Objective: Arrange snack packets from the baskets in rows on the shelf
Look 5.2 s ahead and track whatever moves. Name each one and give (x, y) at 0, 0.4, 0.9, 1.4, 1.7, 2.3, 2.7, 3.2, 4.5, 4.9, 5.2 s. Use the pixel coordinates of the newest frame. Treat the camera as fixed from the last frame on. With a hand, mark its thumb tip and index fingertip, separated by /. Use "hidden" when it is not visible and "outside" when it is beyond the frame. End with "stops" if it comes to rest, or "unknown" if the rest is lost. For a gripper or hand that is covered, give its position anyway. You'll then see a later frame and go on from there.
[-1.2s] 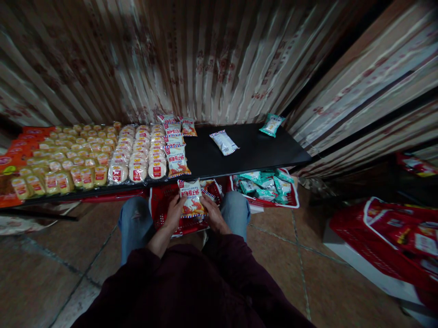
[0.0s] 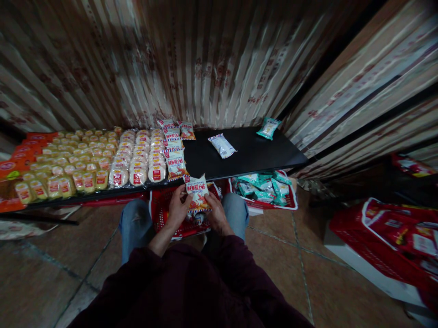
white and orange snack packet with striped edges: (197, 193) (197, 192) (196, 192) (192, 196) (192, 198) (192, 201) (190, 199) (190, 198) (200, 197) (194, 203) (194, 206)
left hand: (192, 195)/(188, 186) (192, 197)/(189, 189) (191, 196)/(192, 194) (194, 200)/(196, 193) (195, 205)/(195, 195) (192, 208)/(191, 195) (188, 205)/(191, 194) (189, 202)/(192, 195) (190, 200)/(190, 193) (187, 188)/(186, 182) (193, 195)/(193, 192)
right hand: (205, 195)/(202, 190) (206, 197)/(205, 189) (207, 197)/(204, 189) (201, 202)/(198, 193) (202, 203)/(196, 196) (205, 196)/(202, 189) (202, 199)/(202, 190) (204, 200)/(201, 192) (205, 202)/(205, 191) (202, 207)/(201, 194) (202, 207)/(199, 196)

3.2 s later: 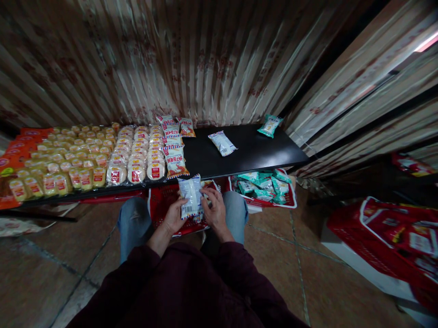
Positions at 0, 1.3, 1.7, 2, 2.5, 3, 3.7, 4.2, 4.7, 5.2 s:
white and orange snack packet with striped edges: (190, 197) (200, 195) (194, 201) (193, 204) (193, 205) (197, 201) (200, 189) (201, 177) (202, 164) (203, 153)
left hand: (189, 201)/(192, 193) (189, 198)/(190, 191) (187, 186)/(186, 180) (192, 193)/(193, 190) (187, 187)/(188, 191) (188, 183)/(188, 184) (199, 195)/(197, 189) (198, 183)/(198, 176) (199, 171)/(198, 166) (202, 166)/(195, 154)
right hand: (204, 198)/(201, 191) (205, 201)/(205, 190) (202, 205)/(201, 192) (202, 206)/(199, 194) (201, 211)/(197, 197) (205, 207)/(202, 196) (208, 193)/(207, 185) (212, 184)/(211, 177) (212, 171)/(210, 165) (212, 160)/(211, 156)

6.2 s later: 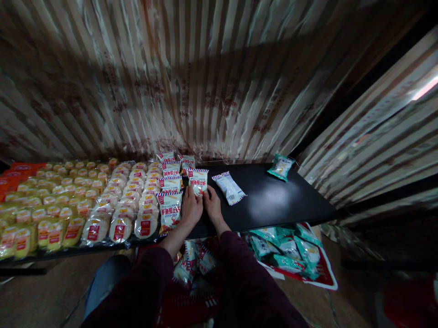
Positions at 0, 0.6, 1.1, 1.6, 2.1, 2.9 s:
white and orange snack packet with striped edges: (198, 182) (195, 177) (192, 174) (191, 174) (191, 174) (191, 178)
left hand: (198, 196)/(192, 185) (197, 189)/(189, 180) (197, 189)/(189, 180) (196, 188)/(189, 181) (198, 189)/(191, 181) (199, 216)/(201, 211)
right hand: (205, 191)/(204, 186) (202, 185)/(201, 180) (200, 183)/(200, 177) (199, 181)/(201, 174) (200, 182)/(203, 175) (204, 209)/(202, 201)

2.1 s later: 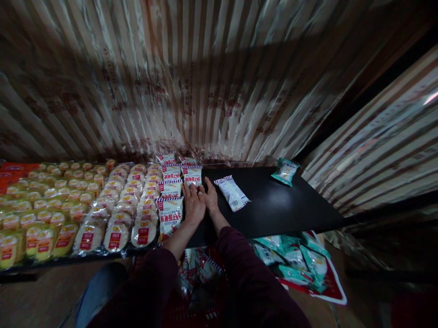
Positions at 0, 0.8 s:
left hand: (199, 194)/(192, 185) (201, 223)/(202, 217)
right hand: (201, 187)/(204, 179) (206, 215)/(203, 206)

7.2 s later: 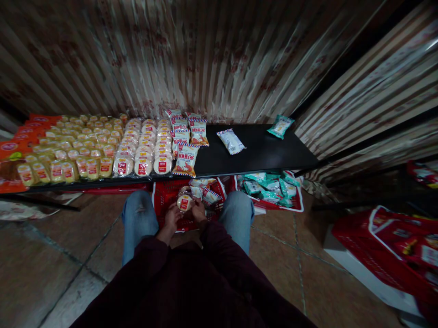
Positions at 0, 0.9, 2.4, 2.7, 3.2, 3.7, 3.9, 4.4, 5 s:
round white cake in clear wrapper with red label: (184, 203) (181, 205) (179, 203) (176, 199) (157, 189) (141, 176) (131, 174) (121, 168) (120, 167)
left hand: (179, 206)/(179, 204) (180, 206)/(177, 201) (178, 203)/(174, 201) (172, 200)/(168, 196) (152, 192)/(147, 185) (133, 179)/(128, 173) (125, 178)/(119, 171) (115, 173)/(108, 166) (126, 173)/(120, 167)

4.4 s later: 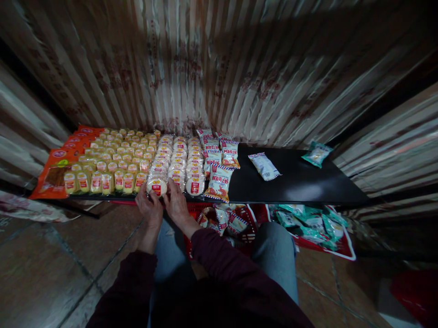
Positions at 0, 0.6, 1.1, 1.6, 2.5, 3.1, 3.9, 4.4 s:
left hand: (151, 191)/(145, 183) (161, 193)/(155, 185) (165, 193)/(156, 184) (165, 190)/(157, 182) (166, 187)/(158, 179) (166, 185)/(159, 176) (166, 185)/(156, 176) (163, 189)/(156, 180)
right hand: (167, 195)/(168, 178) (166, 194)/(163, 180) (178, 189)/(176, 178) (175, 191)/(174, 178) stops

